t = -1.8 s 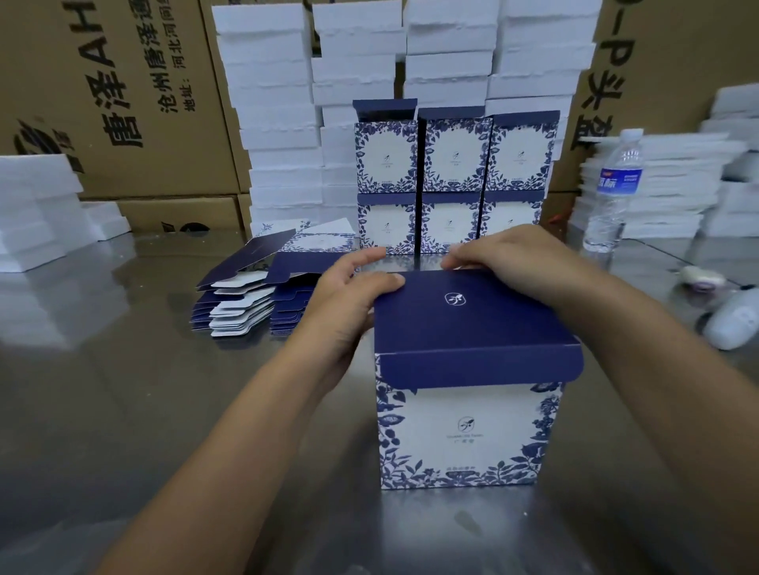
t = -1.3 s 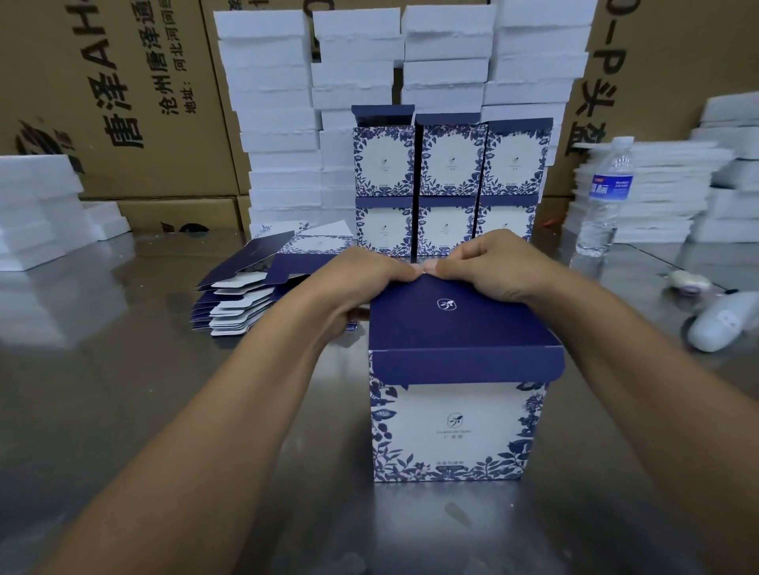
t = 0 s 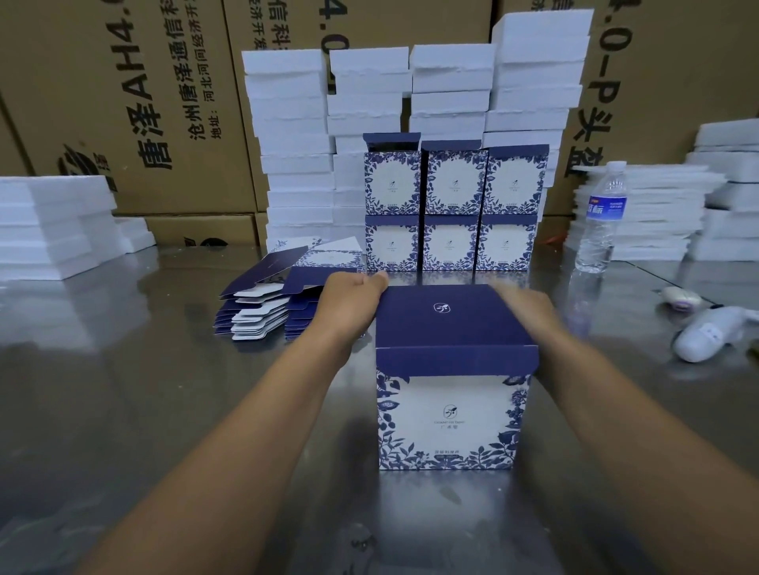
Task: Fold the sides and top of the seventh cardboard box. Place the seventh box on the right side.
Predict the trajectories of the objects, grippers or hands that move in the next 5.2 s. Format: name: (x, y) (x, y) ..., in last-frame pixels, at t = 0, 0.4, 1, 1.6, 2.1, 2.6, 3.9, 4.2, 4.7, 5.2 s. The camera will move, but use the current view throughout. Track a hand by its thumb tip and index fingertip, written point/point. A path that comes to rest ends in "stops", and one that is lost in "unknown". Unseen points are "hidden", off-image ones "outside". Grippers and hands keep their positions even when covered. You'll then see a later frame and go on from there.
navy and white floral cardboard box: (453, 376) (461, 372) (464, 376) (455, 344) (449, 340) (446, 337) (495, 284) (522, 264) (515, 251) (522, 254)
left hand: (385, 270)/(374, 296) (391, 270)/(379, 293) (477, 333)/(459, 335) (450, 304)/(450, 299) (405, 299)/(413, 289) (393, 293)/(410, 289) (413, 338)/(419, 330) (412, 346)/(420, 344) (419, 351)/(418, 349) (413, 343)/(417, 339)

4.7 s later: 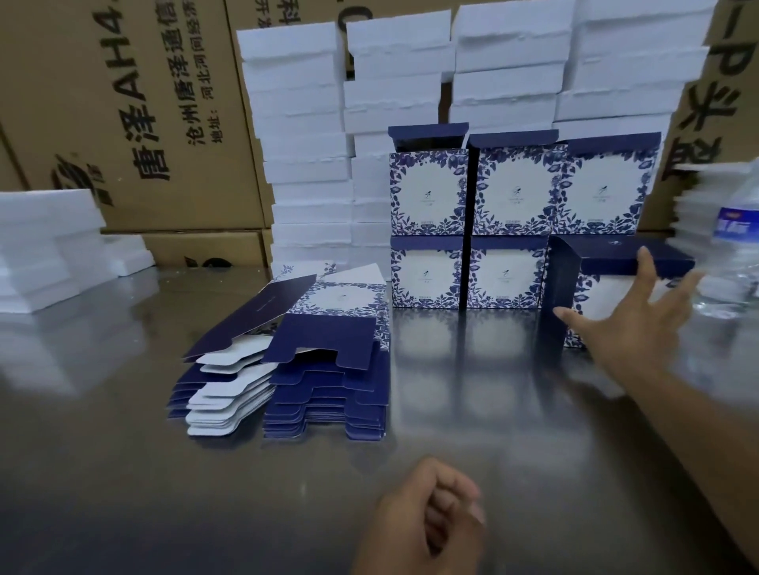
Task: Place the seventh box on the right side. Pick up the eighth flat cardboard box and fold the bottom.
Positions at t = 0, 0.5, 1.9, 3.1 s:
navy and white floral cardboard box: (614, 293) (629, 299) stops
navy and white floral cardboard box: (294, 312) (294, 312) (477, 399) (481, 434)
left hand: (478, 498)/(479, 503) (468, 486)/(480, 494) (329, 407)/(390, 432) (341, 409)/(385, 437)
right hand: (555, 308)/(641, 252) (393, 310)/(392, 331) (653, 457)/(658, 484) (654, 451)/(613, 486)

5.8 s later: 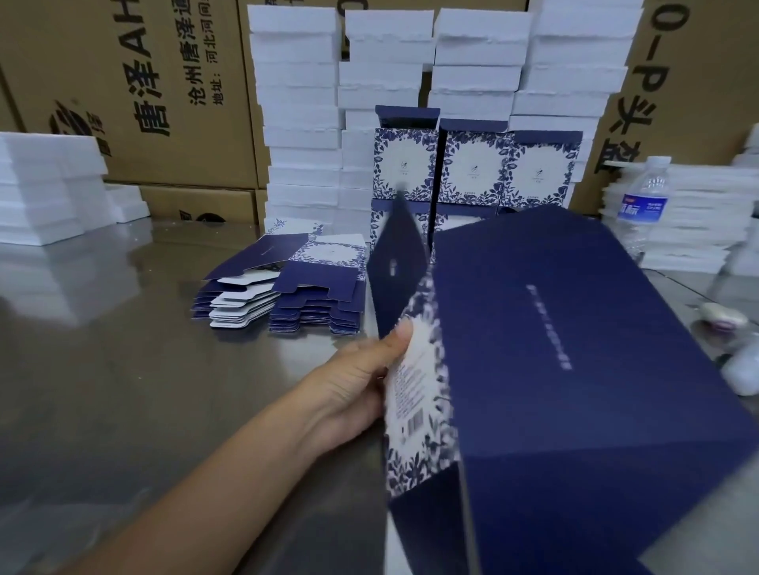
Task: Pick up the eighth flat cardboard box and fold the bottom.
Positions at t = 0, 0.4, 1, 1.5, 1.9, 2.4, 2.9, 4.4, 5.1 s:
navy and white floral cardboard box: (486, 379) (445, 400) (439, 392) (452, 363) (435, 353) (437, 335) (456, 313) (449, 318) (422, 306)
left hand: (418, 333)/(433, 343) (382, 337)/(363, 328) (325, 299)/(344, 332) (341, 304)/(357, 343) (324, 298)/(352, 325) (330, 299)/(334, 331) (347, 300)/(370, 329) (376, 333)/(393, 300) (397, 336)/(368, 293)

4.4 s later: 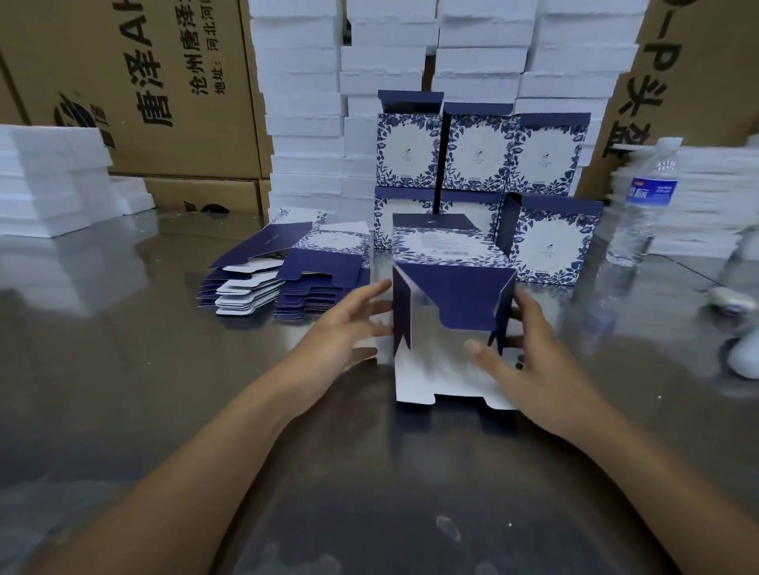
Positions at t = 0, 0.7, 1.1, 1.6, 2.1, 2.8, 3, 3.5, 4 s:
navy and white floral cardboard box: (453, 302) (425, 290) (434, 283) (437, 269) (432, 257) (468, 264) (466, 266) stops
left hand: (380, 318)/(396, 285) (400, 319)/(372, 278) (375, 303)/(375, 280) (384, 305)/(386, 290) (410, 302)/(420, 334) (445, 327)/(431, 362) (446, 329)/(428, 363) (451, 333)/(447, 360) (447, 334)/(442, 355)
right hand: (471, 346)/(493, 276) (504, 308)/(483, 343) (473, 322)/(478, 277) (483, 309)/(479, 373) (482, 308)/(483, 349) (473, 310)/(495, 366) (463, 321)/(488, 369) (449, 322)/(477, 373) (458, 319)/(485, 366)

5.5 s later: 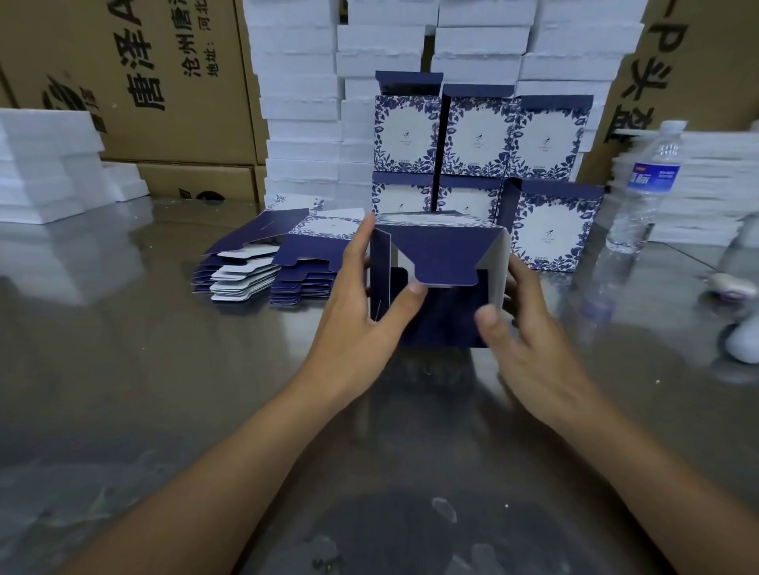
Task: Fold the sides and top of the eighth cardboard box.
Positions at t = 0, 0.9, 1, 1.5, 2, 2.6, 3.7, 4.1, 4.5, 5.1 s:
navy and white floral cardboard box: (439, 279) (442, 294) (442, 293) (442, 292) (440, 290) (417, 282) (460, 300) (456, 308) (458, 308) (463, 304)
left hand: (428, 277)/(374, 203) (427, 271)/(406, 263) (426, 273)/(407, 262) (424, 274)/(407, 260) (424, 273)/(405, 259) (369, 237)/(366, 251) (430, 293)/(414, 235) (417, 289)/(373, 312) (397, 275)/(375, 312) (411, 292)/(375, 331)
right hand: (486, 307)/(495, 241) (500, 280)/(523, 326) (503, 282)/(525, 325) (479, 306)/(527, 353) (468, 322)/(514, 364) (452, 345)/(497, 374) (518, 262)/(516, 259) (492, 276)/(483, 260) (509, 273)/(485, 265) (508, 272)/(490, 264)

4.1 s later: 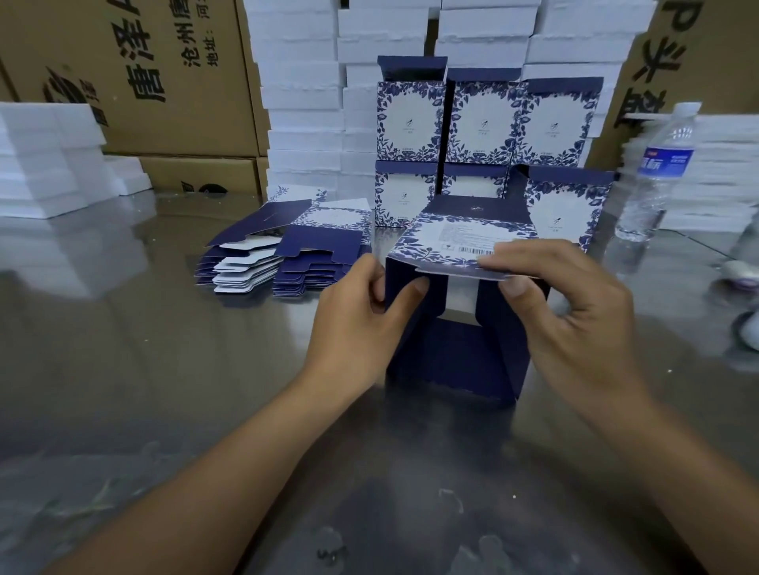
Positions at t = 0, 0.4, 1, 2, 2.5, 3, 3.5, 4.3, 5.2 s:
navy and white floral cardboard box: (463, 296) (464, 296) (469, 292) (473, 292) (476, 291) (481, 289) (487, 287) (460, 303) (455, 300)
left hand: (422, 278)/(377, 302) (401, 263)/(378, 301) (415, 281)/(379, 321) (421, 328)/(383, 349) (419, 345)/(388, 355) (421, 356)/(399, 362) (449, 374)/(407, 364) (450, 275)/(451, 259) (441, 267)/(448, 254)
right hand: (500, 263)/(490, 246) (518, 258)/(493, 251) (516, 258)/(497, 250) (509, 260)/(497, 246) (508, 267)/(497, 247) (518, 274)/(498, 248) (493, 282)/(505, 256) (476, 277)/(473, 263) (499, 261)/(493, 264)

